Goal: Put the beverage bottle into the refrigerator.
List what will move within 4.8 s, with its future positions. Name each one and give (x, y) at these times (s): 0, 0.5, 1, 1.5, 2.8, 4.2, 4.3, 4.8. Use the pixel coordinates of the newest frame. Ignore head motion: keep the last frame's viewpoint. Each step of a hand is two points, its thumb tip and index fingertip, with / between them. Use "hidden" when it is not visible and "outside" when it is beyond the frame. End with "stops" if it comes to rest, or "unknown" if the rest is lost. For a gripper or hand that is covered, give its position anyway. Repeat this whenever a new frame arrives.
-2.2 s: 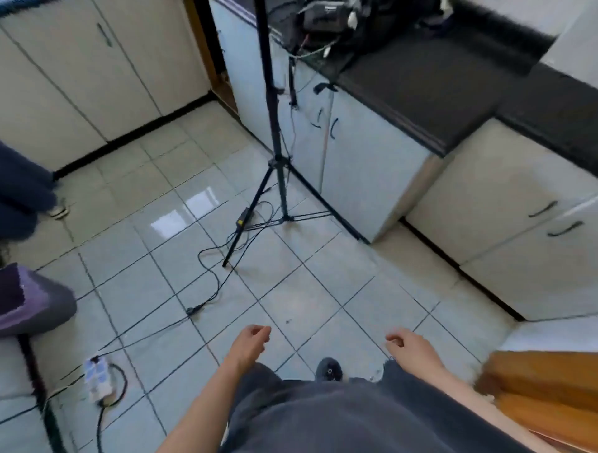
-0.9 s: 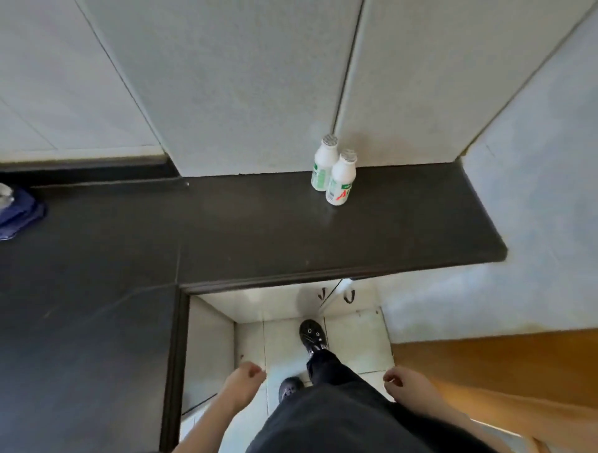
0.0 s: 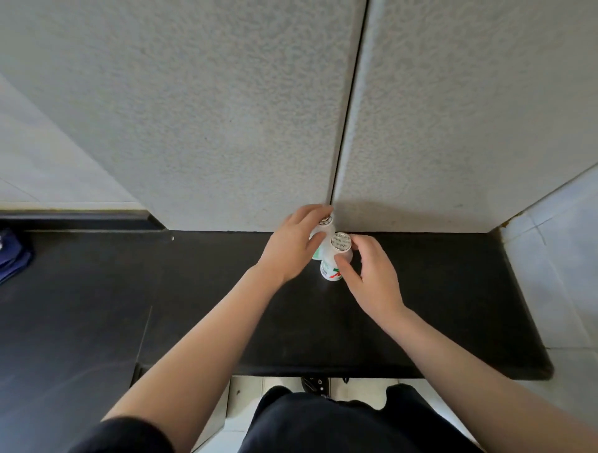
white milk drink bottle: (322, 234) (282, 266) outside outside hidden hidden hidden hidden
white milk drink bottle: (335, 258) (327, 260) (141, 418) outside hidden hidden hidden hidden
left hand: (320, 232)/(328, 209) (276, 254)/(274, 236) outside outside unknown
right hand: (336, 254)/(345, 234) (327, 250)/(330, 237) (98, 417)/(118, 399) outside unknown

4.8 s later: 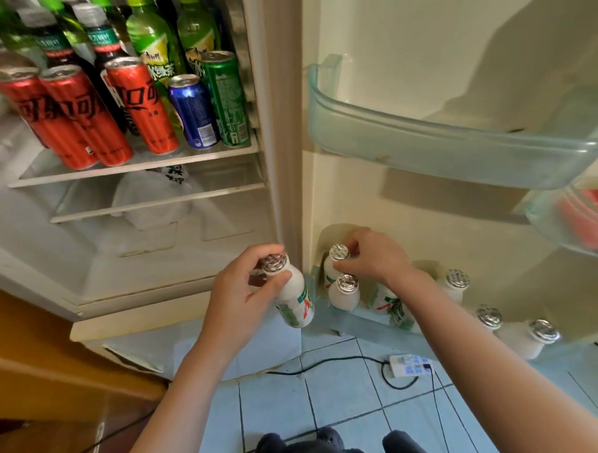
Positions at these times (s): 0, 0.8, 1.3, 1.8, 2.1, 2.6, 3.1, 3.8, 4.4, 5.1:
white milk drink bottle: (290, 291) (378, 282) (382, 305) (373, 304) stops
white milk drink bottle: (344, 293) (344, 293) (344, 293) (344, 293) (343, 289) (339, 286) (329, 287) stops
left hand: (290, 272)/(287, 248) (389, 267)/(393, 244) (389, 295)/(406, 277) (317, 213)/(293, 179) (330, 205)/(301, 159) (327, 204)/(309, 168) (328, 205)/(308, 164) stops
right hand: (335, 261)/(347, 251) (439, 273)/(437, 260) (433, 274)/(431, 261) (373, 276)/(369, 258) (343, 280)/(338, 254) (333, 273)/(337, 253) (323, 278)/(321, 260) (353, 251)/(356, 232) (329, 246)/(333, 233) (358, 244)/(366, 235)

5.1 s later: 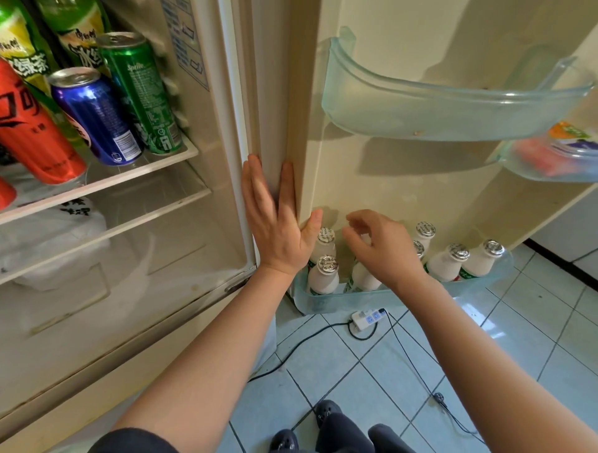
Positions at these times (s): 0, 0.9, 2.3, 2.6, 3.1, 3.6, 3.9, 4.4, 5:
white milk drink bottle: (364, 276) (351, 275) stops
white milk drink bottle: (381, 241) (381, 241) (367, 249) (349, 247) (348, 245) (354, 244) stops
white milk drink bottle: (417, 250) (417, 250) (417, 250) (417, 250) (417, 250) (417, 250) (406, 265) (391, 269) (387, 272)
left hand: (320, 199)/(287, 158) (318, 199)/(285, 160) (319, 200)/(287, 160) (319, 199)/(286, 160) (317, 199)/(285, 162) (315, 197)/(277, 166) stops
right hand: (345, 227)/(346, 217) (345, 260)/(363, 249) (363, 230)/(374, 222) (341, 231)/(359, 224) (338, 234)/(355, 227) (395, 227)/(400, 217) (401, 252)/(413, 236) (388, 265)/(387, 243) (379, 268)/(388, 253)

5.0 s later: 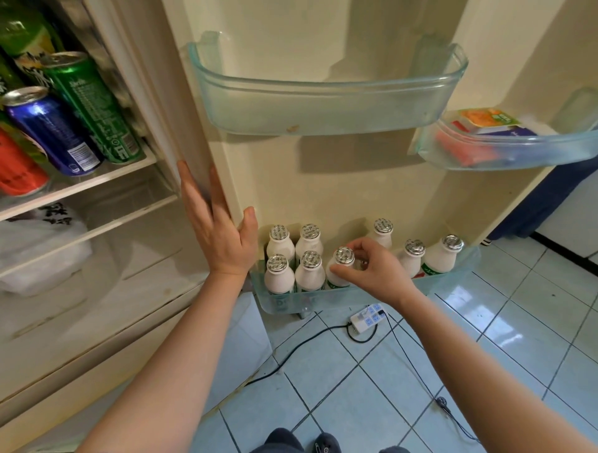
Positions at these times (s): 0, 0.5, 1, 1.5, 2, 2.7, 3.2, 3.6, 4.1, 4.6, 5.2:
white milk drink bottle: (378, 235) (378, 235) (378, 235) (378, 235) (375, 249) (336, 240) stops
white milk drink bottle: (408, 259) (408, 259) (408, 259) (408, 259) (408, 259) (408, 259) (408, 259) (408, 259) (397, 262) (371, 266) (369, 267)
right hand: (331, 265)/(343, 250) (333, 266)/(340, 255) (314, 269)/(304, 244) (309, 267)/(304, 243) (379, 226)/(380, 209) (337, 239)/(327, 217) (341, 241)/(329, 216) (383, 225)/(380, 209) (390, 243)/(401, 235) (358, 246)/(381, 253) (356, 247)/(381, 255)

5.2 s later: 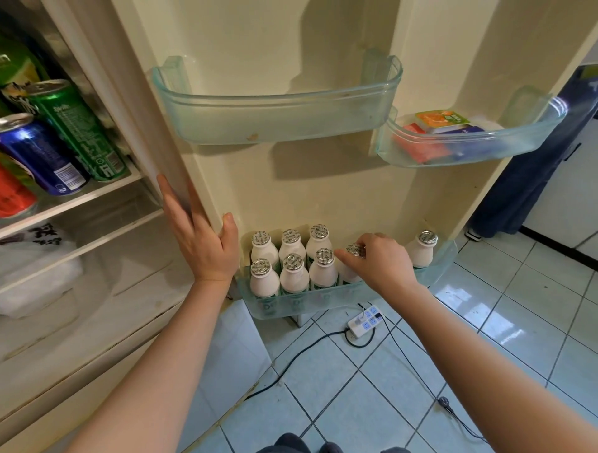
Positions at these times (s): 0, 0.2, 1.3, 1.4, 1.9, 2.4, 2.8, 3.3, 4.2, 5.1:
white milk drink bottle: (420, 249) (420, 249) (382, 247) (373, 241) (345, 237) (344, 236) (343, 239) (345, 239) (340, 243) (345, 239)
left hand: (223, 206)/(195, 186) (224, 205)/(196, 187) (226, 205)/(199, 186) (225, 205)/(198, 187) (226, 205)/(200, 188) (226, 207)/(197, 182) (226, 209)/(194, 185) (225, 208)/(196, 186) (172, 241)/(176, 224) (223, 227)/(179, 205)
right hand: (336, 246)/(361, 253) (375, 225)/(376, 230) (374, 221)/(389, 220) (364, 220)/(378, 219) (335, 232)/(353, 228) (334, 229)/(349, 225) (335, 226)/(346, 235) (338, 227)/(348, 235) (347, 202)/(344, 195) (337, 226)/(344, 231)

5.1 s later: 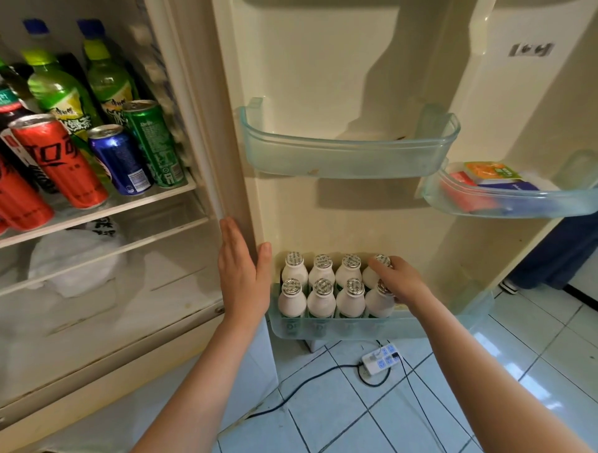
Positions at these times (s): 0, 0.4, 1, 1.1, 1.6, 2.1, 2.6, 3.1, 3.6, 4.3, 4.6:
blue Pepsi can: (121, 161) (121, 161) (121, 161) (121, 161) (121, 161) (120, 158) (127, 162) (35, 185) outside outside outside
green Sprite can: (154, 145) (154, 145) (154, 145) (154, 145) (154, 145) (151, 140) (147, 138) (145, 144) (68, 139) (81, 161) (75, 160)
left hand: (265, 244)/(228, 218) (237, 240)/(217, 217) (116, 212)/(105, 194) (107, 200)/(92, 179) (127, 180)/(102, 154) (134, 183)/(96, 156) (147, 188)/(93, 160) (71, 200)/outside outside outside outside
right hand: (369, 257)/(375, 262) (375, 252)/(390, 249) (208, 238)/(203, 230) (176, 225)/(173, 213) (149, 172)/(163, 151) (152, 153)/(172, 144) (139, 142)/(166, 136) (129, 149)/(162, 133) (46, 147)/(86, 121) (67, 166)/(93, 145) (60, 166)/(86, 143)

